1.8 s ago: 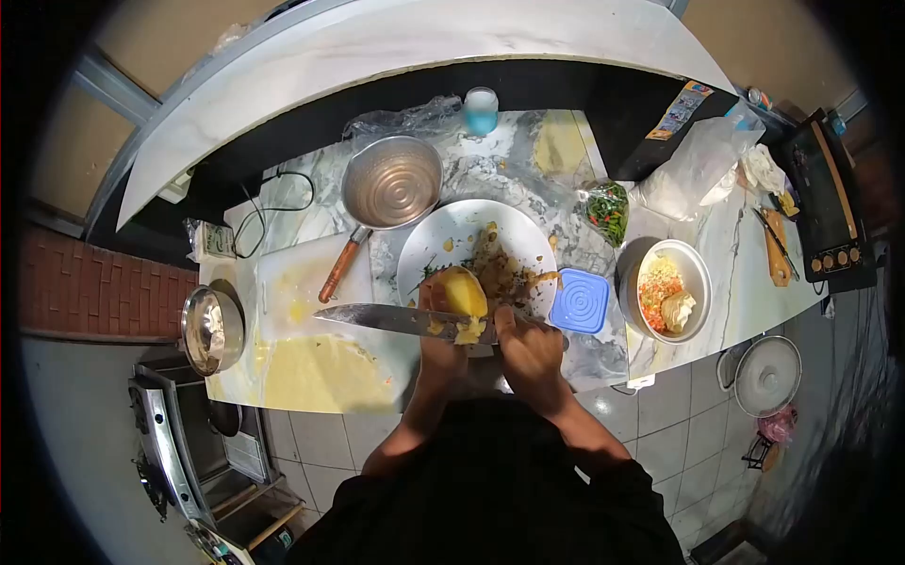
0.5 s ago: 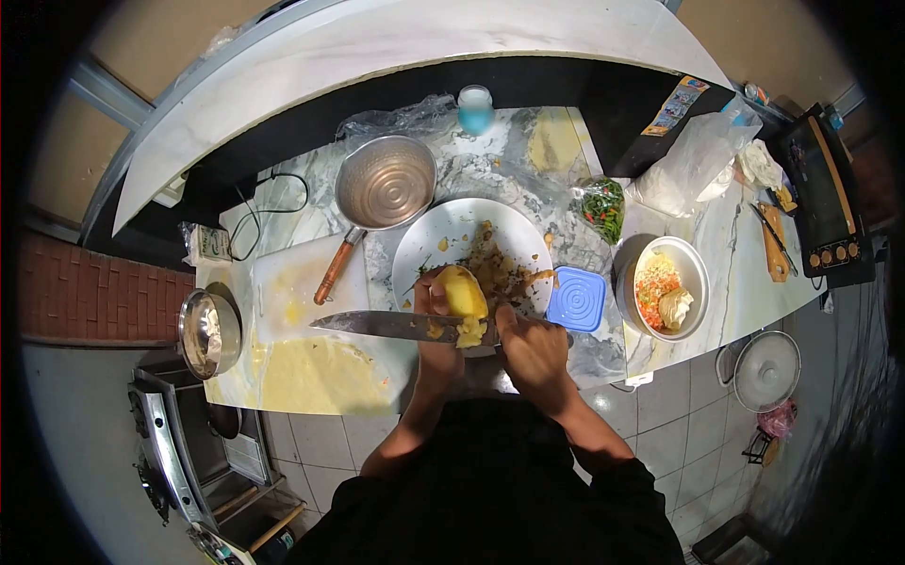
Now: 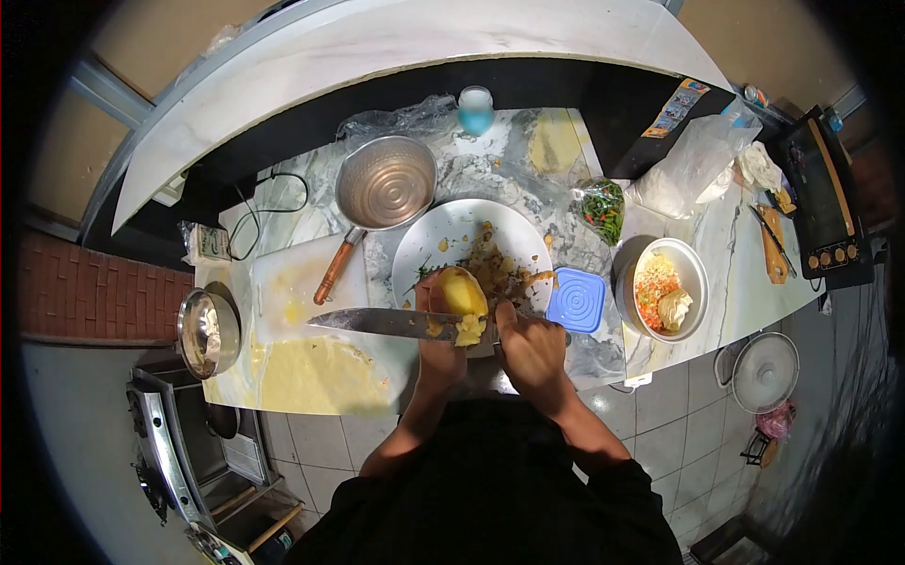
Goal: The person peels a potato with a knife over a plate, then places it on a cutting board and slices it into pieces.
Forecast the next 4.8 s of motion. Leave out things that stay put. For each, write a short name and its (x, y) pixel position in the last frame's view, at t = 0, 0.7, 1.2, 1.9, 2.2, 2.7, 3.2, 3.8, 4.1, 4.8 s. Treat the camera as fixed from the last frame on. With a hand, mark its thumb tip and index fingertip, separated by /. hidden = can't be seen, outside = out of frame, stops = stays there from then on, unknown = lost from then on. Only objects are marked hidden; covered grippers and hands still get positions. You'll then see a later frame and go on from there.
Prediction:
peeled yellow potato: (461, 295) (460, 294) (462, 295) (468, 303) (469, 304) (485, 325) (458, 304) (462, 304) (461, 305) (469, 312)
large kitchen knife with black handle: (426, 325) (429, 330) (427, 320) (429, 310) (435, 312) (448, 295) (442, 276) (429, 312) stops
left hand: (454, 300)/(448, 275) (439, 295)/(452, 273) (445, 295)/(453, 274) (464, 306)/(457, 276) (444, 294)/(458, 275) (462, 308)/(480, 283) (420, 281)/(453, 267) (433, 288)/(458, 271) (431, 292)/(455, 287) (441, 296)/(458, 295)
right hand: (507, 336)/(502, 307) (509, 347)/(507, 321) (504, 336)/(506, 310) (507, 336)/(509, 306) (513, 333)/(515, 303) (524, 322)/(522, 287) (506, 311)/(508, 281) (504, 329)/(506, 301) (504, 332)/(506, 303) (508, 327)/(510, 296)

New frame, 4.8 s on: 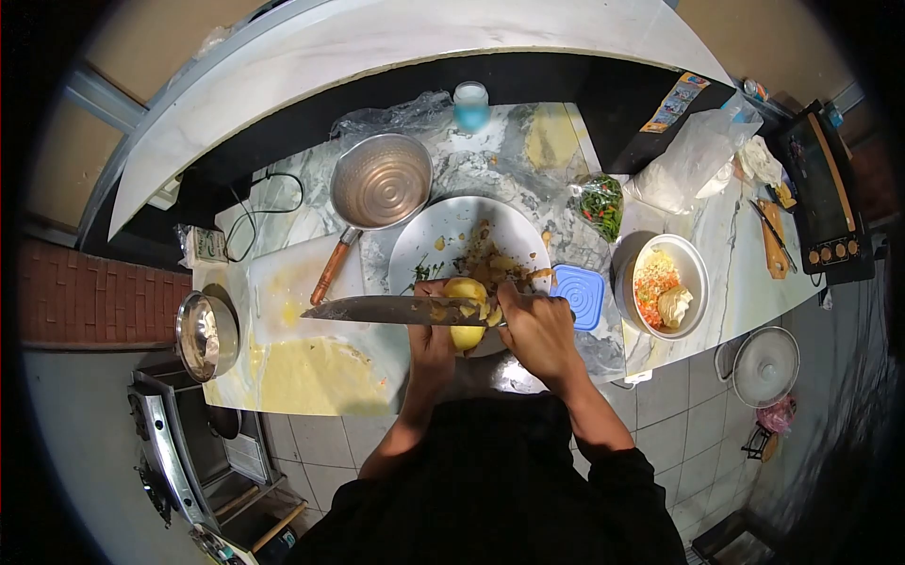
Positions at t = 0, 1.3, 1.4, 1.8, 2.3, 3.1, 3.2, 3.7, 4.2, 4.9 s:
peeled yellow potato: (465, 312) (468, 306) (469, 307) (469, 316) (474, 322) (473, 302) (473, 303) (474, 303) (461, 308) (444, 302)
large kitchen knife with black handle: (427, 311) (429, 320) (430, 321) (431, 310) (443, 298) (443, 326) (442, 328) (439, 325) (476, 271) (425, 347)
left hand: (437, 297)/(455, 295) (441, 298)/(455, 296) (444, 297)/(457, 295) (442, 304)/(459, 293) (445, 303)/(461, 298) (487, 337)/(465, 278) (487, 337)/(468, 277) (492, 335)/(472, 281) (484, 324)/(455, 277) (407, 282)/(453, 279)
right hand: (506, 327)/(507, 295) (504, 333)/(506, 300) (505, 333)/(506, 301) (509, 323)/(513, 297) (509, 320)/(515, 296) (519, 331)/(520, 303) (523, 337)/(524, 306) (517, 328)/(517, 302) (533, 310)/(545, 284) (493, 353)/(491, 324)

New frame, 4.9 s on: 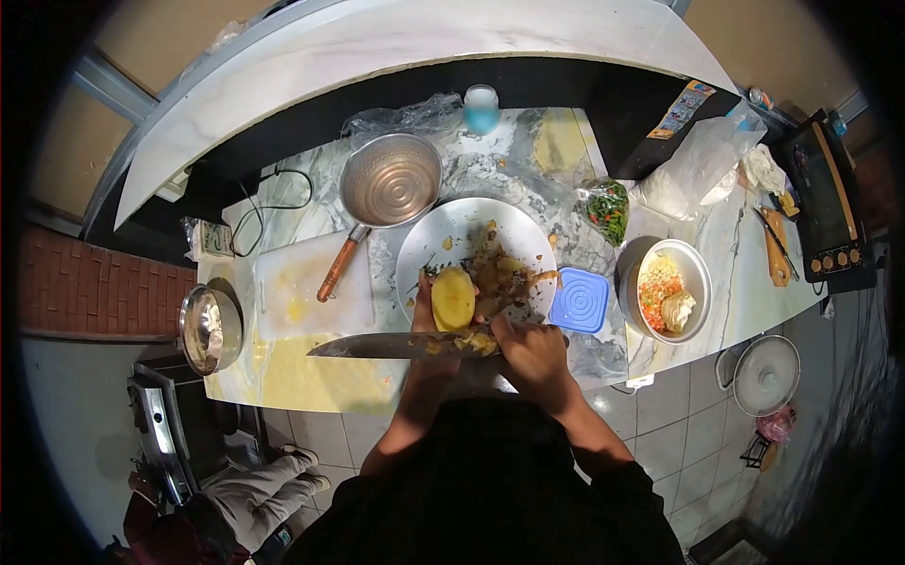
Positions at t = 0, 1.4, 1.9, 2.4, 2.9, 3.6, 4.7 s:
large kitchen knife with black handle: (431, 345) (427, 333) (434, 324) (438, 315) (446, 302) (428, 334) (423, 324)
left hand: (416, 279)/(462, 278) (436, 288)/(467, 280) (422, 285)/(456, 280) (430, 288)/(465, 281) (429, 283)/(463, 280) stops
right hand: (499, 352)/(498, 323) (501, 346)/(501, 313) (509, 336)/(511, 309) (516, 331)/(517, 309) (512, 324)/(519, 305) (501, 349)/(501, 314) (503, 331)/(497, 306)

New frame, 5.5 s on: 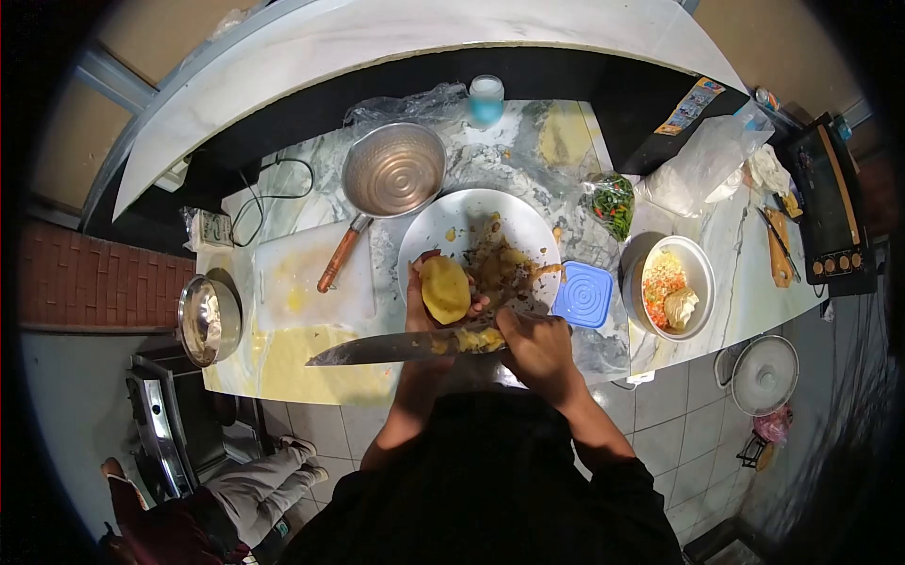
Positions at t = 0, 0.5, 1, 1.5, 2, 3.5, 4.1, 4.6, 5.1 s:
peeled yellow potato: (445, 290) (458, 294) (460, 303) (441, 274) (426, 274) (447, 195) (562, 195) stops
large kitchen knife with black handle: (431, 343) (429, 334) (441, 290) (483, 271) (503, 265) (597, 266) (649, 295) (650, 286) (652, 281)
left hand: (407, 268)/(443, 258) (430, 287)/(453, 267) (429, 279)/(455, 272) (418, 275)/(432, 247) (438, 295)/(438, 248) (517, 275)/(481, 140) (613, 294)/(614, 157) (618, 272)/(608, 159) (608, 254)/(609, 158)
right hand: (506, 342)/(505, 318) (506, 330)/(501, 309) (514, 315)/(522, 299) (524, 318)/(537, 294) (537, 298)/(539, 335) (633, 333)/(662, 325) (674, 362)/(698, 359) (675, 349)/(696, 352) (672, 344)/(695, 348)

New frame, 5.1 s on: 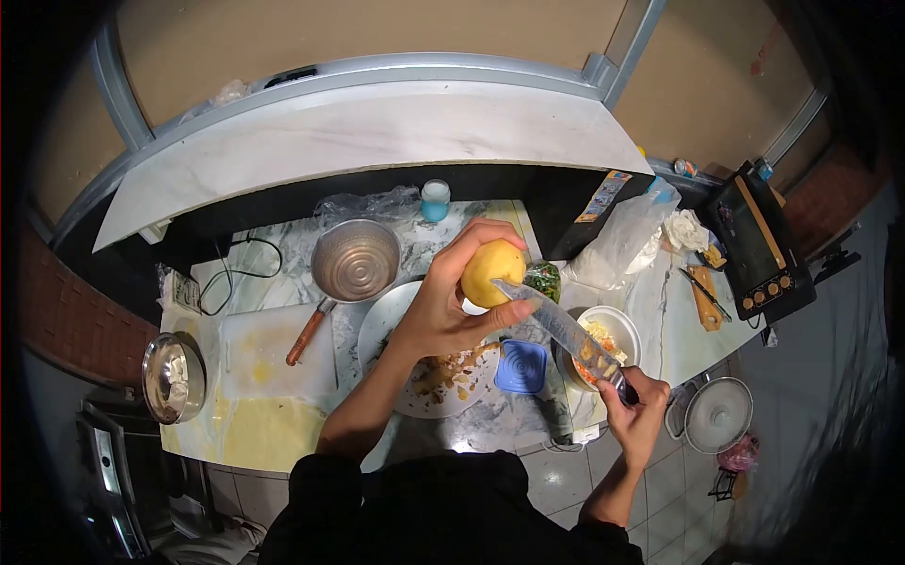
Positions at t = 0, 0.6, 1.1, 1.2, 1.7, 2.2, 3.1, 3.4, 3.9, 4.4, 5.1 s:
peeled yellow potato: (493, 273) (497, 272) (477, 261) (475, 263) (459, 261) (453, 264) (435, 274) (432, 291) (408, 292) (417, 313) (418, 310)
large kitchen knife with black handle: (571, 336) (560, 324) (550, 331) (549, 331) (535, 330) (517, 327) (531, 344) (502, 350) (502, 338) (503, 331) (461, 347)
left hand: (527, 311)/(524, 248) (543, 296)/(517, 244) (520, 297)/(490, 226) (516, 300)/(486, 230) (499, 308)/(473, 237) (494, 291)/(467, 242) (408, 257)/(437, 240) (404, 268)/(434, 257) (367, 257)/(427, 270) (383, 283)/(416, 285) (427, 330)/(405, 279)
right hand: (595, 380)/(617, 381) (575, 376)/(592, 383) (575, 377)/(595, 391) (575, 380)/(590, 387) (560, 376)/(575, 384) (538, 372)/(554, 384) (543, 374)/(541, 395) (526, 375)/(526, 397) (530, 378)/(526, 404) (519, 364)/(494, 396) (494, 385)/(506, 391)

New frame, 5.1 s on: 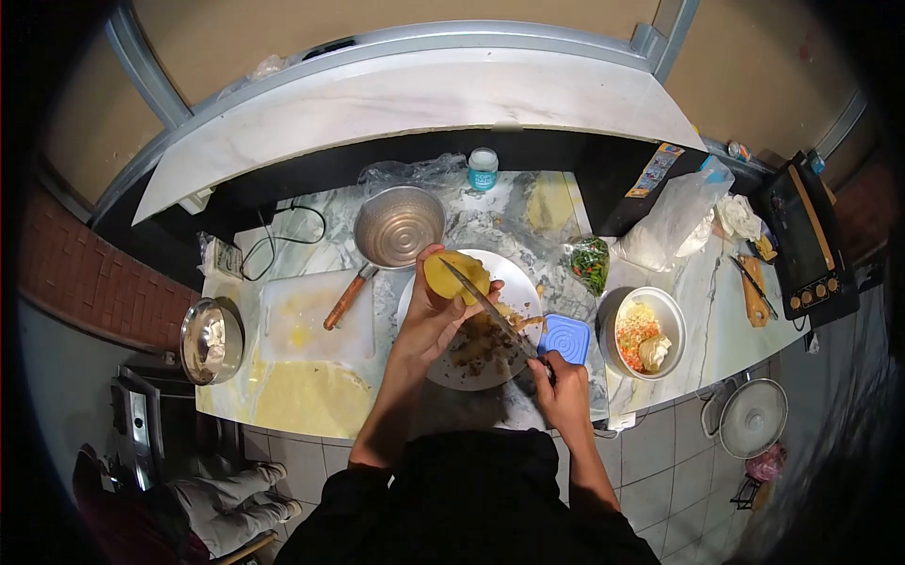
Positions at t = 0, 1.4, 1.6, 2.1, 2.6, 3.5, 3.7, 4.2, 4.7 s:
peeled yellow potato: (455, 277) (434, 328) (427, 340) (397, 358) (378, 363) (414, 359) (432, 366) (441, 372) (429, 396)
large kitchen knife with black handle: (501, 319) (486, 324) (490, 328) (509, 328) (522, 319) (514, 330) (516, 323) (524, 337) (525, 325)
left hand: (463, 298)/(444, 245) (461, 347)/(434, 304) (455, 359)/(425, 319) (373, 335)/(394, 332) (366, 330)/(391, 342) (411, 323)/(437, 338) (431, 330)/(455, 346) (434, 336)/(460, 347) (416, 365)/(443, 374)
right hand: (531, 361)/(543, 368) (507, 361)/(525, 362) (515, 365)/(531, 364) (530, 366)/(541, 363) (537, 364)/(548, 357) (549, 374)/(550, 373) (547, 372)/(547, 375) (566, 381)/(569, 375) (535, 380)/(548, 370)

